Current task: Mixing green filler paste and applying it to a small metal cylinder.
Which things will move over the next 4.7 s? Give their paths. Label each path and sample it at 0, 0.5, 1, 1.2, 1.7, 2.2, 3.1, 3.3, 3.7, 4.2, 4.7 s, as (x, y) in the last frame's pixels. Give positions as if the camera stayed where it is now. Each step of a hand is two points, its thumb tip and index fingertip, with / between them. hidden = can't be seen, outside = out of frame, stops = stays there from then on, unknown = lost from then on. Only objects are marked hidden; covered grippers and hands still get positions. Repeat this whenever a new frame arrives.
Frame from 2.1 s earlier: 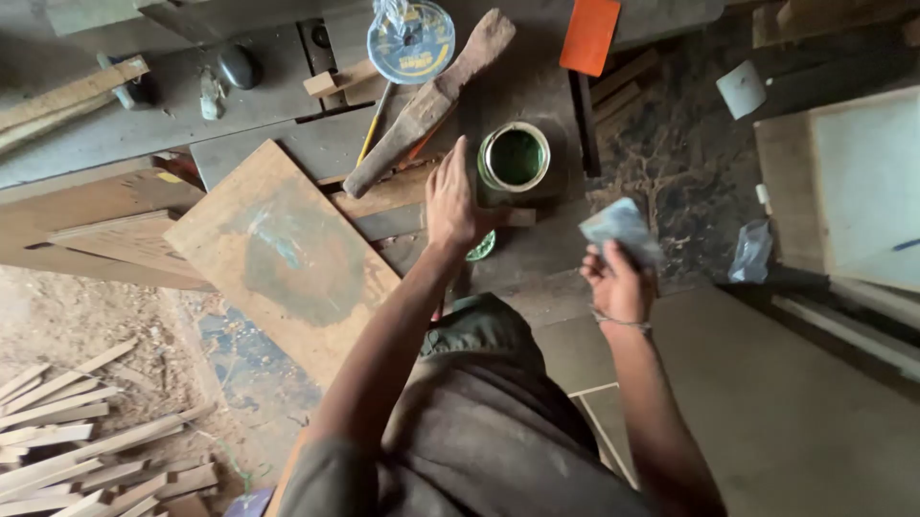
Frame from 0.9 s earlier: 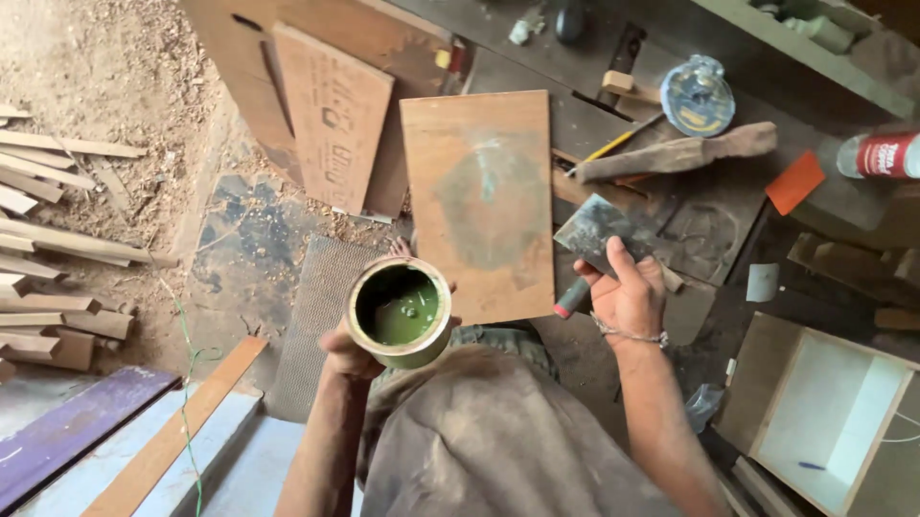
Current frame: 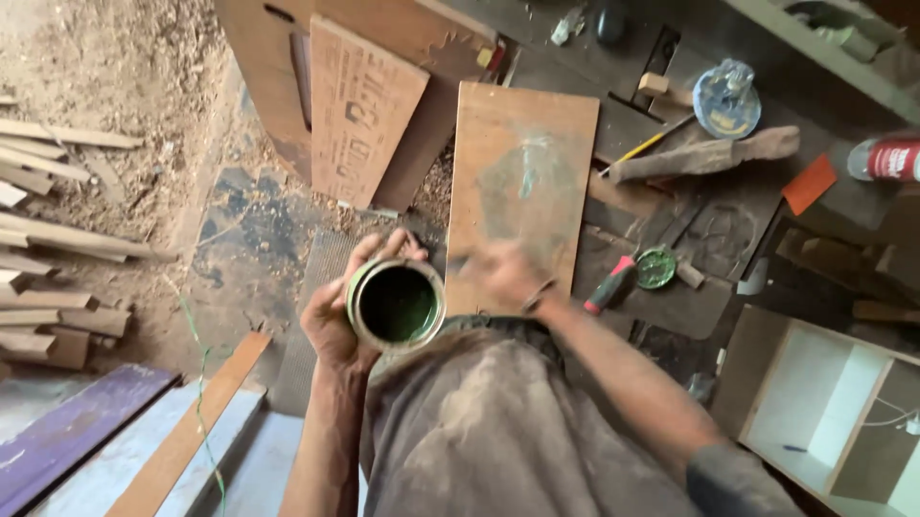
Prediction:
green filler tin: (397, 304) (444, 258) (502, 248) (500, 251) (483, 279) (484, 285) (423, 338) (370, 355) (310, 310) (405, 239) (489, 282)
flat metal scraper blade: (460, 264) (669, 236) (729, 272) (768, 312) (614, 245) (624, 255) (602, 252) stops
flat wooden stirring stick: outside outside outside outside outside outside outside outside outside (590, 239) (643, 282)
left hand: (336, 279)/(381, 235) (389, 218)/(450, 207) (446, 205)/(494, 190) (444, 204)/(499, 192) (437, 235)/(504, 228) (435, 251)/(495, 237) (369, 318)/(419, 293) (318, 345)/(360, 307) (251, 302)/(298, 271) (344, 212)/(385, 186) (440, 249)/(477, 230)
right hand: (468, 268)/(478, 263) (660, 239)/(651, 219) (712, 262)/(692, 254) (724, 295)/(714, 280) (598, 247)/(594, 242) (600, 251)/(619, 234) outside outside outside (620, 254)/(604, 223) (612, 297)/(563, 275)

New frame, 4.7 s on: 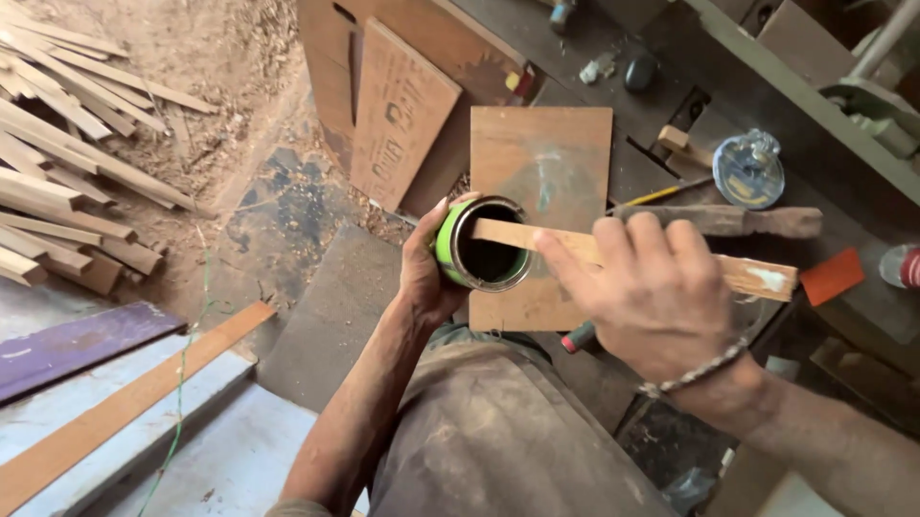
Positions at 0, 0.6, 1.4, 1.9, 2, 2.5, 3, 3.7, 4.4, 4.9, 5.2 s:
green filler tin: (483, 243) (514, 252) (497, 243) (492, 229) (489, 230) (476, 217) (465, 218) (468, 211) (495, 234) (491, 210) (495, 218)
flat wooden stirring stick: (625, 256) (659, 287) (646, 339) (655, 320) (639, 312) (612, 274) (595, 280) (609, 283) (639, 300) (619, 290) (616, 319)
left hand: (442, 201)/(482, 193) (480, 204)/(511, 198) (455, 191)/(502, 183) (453, 202)/(482, 172) (452, 204)/(476, 169) (440, 195)/(460, 157) (419, 177)/(460, 158) (419, 178)/(458, 149) (459, 177)/(503, 164) (450, 171)/(490, 148) (465, 180)/(499, 152)
right hand: (588, 257)/(546, 229) (606, 275)/(588, 227) (632, 353)/(592, 289) (646, 323)/(602, 260) (629, 306)/(594, 247) (568, 246)/(561, 216) (558, 263)/(540, 225) (562, 239)/(563, 206) (548, 276)/(559, 235) (560, 255)/(571, 221) (547, 279)/(549, 250)

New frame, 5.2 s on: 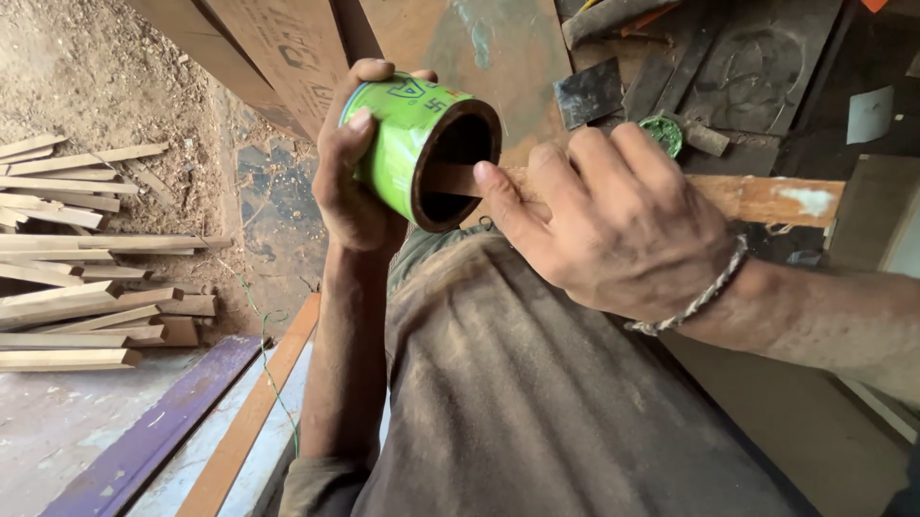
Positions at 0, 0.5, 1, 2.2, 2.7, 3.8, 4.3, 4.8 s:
green filler tin: (420, 148) (408, 143) (408, 136) (422, 65) outside (427, 36) (407, 58) (409, 55)
flat wooden stirring stick: (618, 191) (659, 152) (606, 147) (547, 93) (518, 7) (560, 95) (596, 114) (587, 122)
left hand: (356, 123)/(385, 64) (352, 110)/(374, 58) (377, 103)/(383, 64) (393, 31)/outside outside (355, 13)/outside (372, 35)/(371, 15) (373, 29)/(372, 10)
right hand: (501, 195)/(488, 160) (541, 169)/(551, 115) (533, 138)/(515, 101) (524, 88)/(517, 92) (526, 3)/outside (559, 99)/(549, 97) (592, 117)/(595, 94) (565, 127)/(558, 100)

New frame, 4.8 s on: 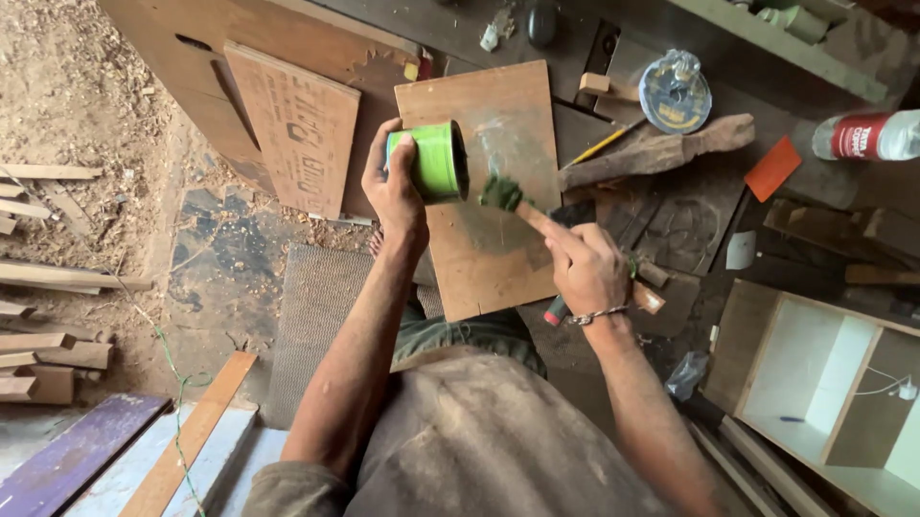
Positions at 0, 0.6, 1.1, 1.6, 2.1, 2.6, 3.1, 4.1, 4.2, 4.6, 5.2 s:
green filler tin: (428, 162) (428, 161) (428, 163) (422, 160) (422, 159) (425, 158) (440, 159) (456, 186) (457, 187) (461, 183) (459, 169)
flat wooden stirring stick: (568, 241) (528, 242) (514, 241) (503, 247) (517, 280) (501, 254) (498, 275) (540, 250) (508, 229) (509, 238) (500, 228)
left hand: (404, 138)/(403, 121) (400, 138)/(403, 117) (400, 138)/(405, 117) (396, 134)/(403, 114) (396, 130)/(405, 112) (392, 132)/(401, 112) (401, 133)/(412, 109) (449, 156)/(459, 139) (456, 158)/(463, 142) (455, 154)/(468, 135) (422, 135)/(450, 110)
right hand: (549, 241)/(546, 219) (530, 240)/(527, 225) (513, 245)/(517, 231) (492, 266)/(507, 249) (518, 294)/(526, 268) (500, 262)/(506, 245) (500, 275)/(502, 280) (525, 235)/(508, 203) (525, 234)/(507, 221) (513, 239)/(503, 226) (508, 237)/(497, 217)

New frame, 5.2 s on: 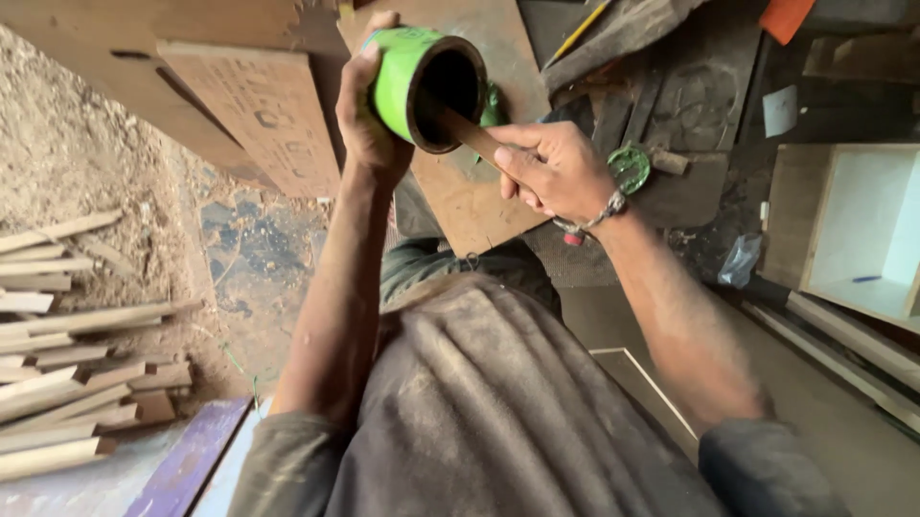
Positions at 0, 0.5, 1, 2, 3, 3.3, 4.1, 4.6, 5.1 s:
green filler tin: (424, 89) (407, 41) (384, 36) (377, 43) (382, 52) (377, 58) stops
flat wooden stirring stick: (489, 148) (525, 135) (527, 158) (488, 175) (496, 164) (492, 175) (484, 180) (500, 196) (494, 191)
left hand: (368, 58)/(394, 19) (341, 19)/outside (317, 17)/outside (299, 18)/outside (300, 24)/(324, 16) (307, 30)/(330, 22) (301, 26)/(326, 18) (295, 29)/(324, 24) (296, 30)/(327, 26)
right hand: (499, 155)/(482, 137) (539, 158)/(533, 121) (539, 169)/(536, 142) (488, 195)/(494, 172) (502, 178)/(508, 157) (494, 190)/(496, 166) (483, 200)/(485, 177) (502, 227)/(499, 203) (503, 209)/(504, 184)

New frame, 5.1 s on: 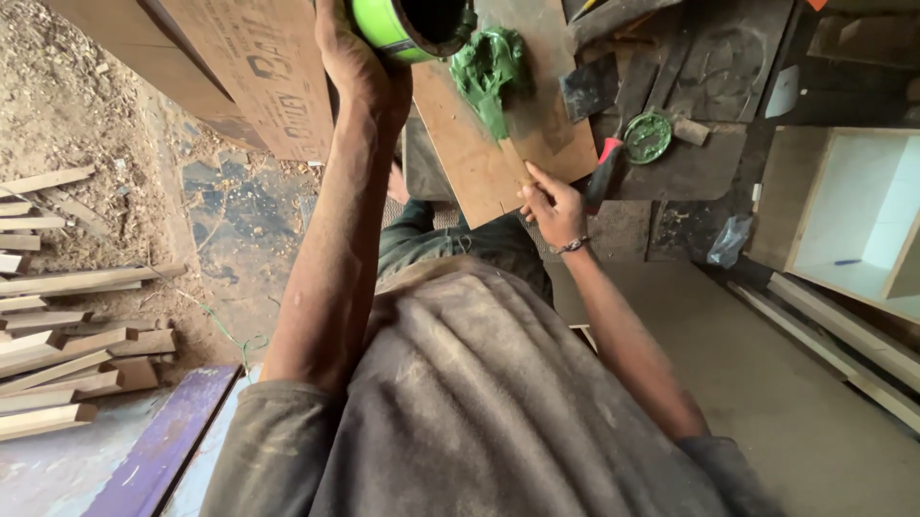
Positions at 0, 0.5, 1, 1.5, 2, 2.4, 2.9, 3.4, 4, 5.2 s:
green filler tin: (411, 22) (428, 33) (433, 14) outside outside (420, 17) (477, 41) (483, 32) (509, 41) (498, 47)
flat wooden stirring stick: (519, 167) (521, 187) (575, 161) (573, 129) (579, 142) (593, 130) (565, 141) (563, 179) (569, 165) (630, 171)
left hand: outside outside outside outside outside outside (405, 2)/outside (415, 8)/outside (440, 13)/outside (431, 5)/outside
right hand: (528, 185)/(529, 160) (534, 200)/(526, 180) (588, 187)/(567, 159) (588, 146)/(575, 121) (582, 158)/(575, 128) (612, 157)/(596, 128) (584, 175)/(570, 124) (571, 206)/(573, 160) (585, 182)/(574, 127) (657, 202)/(643, 152)

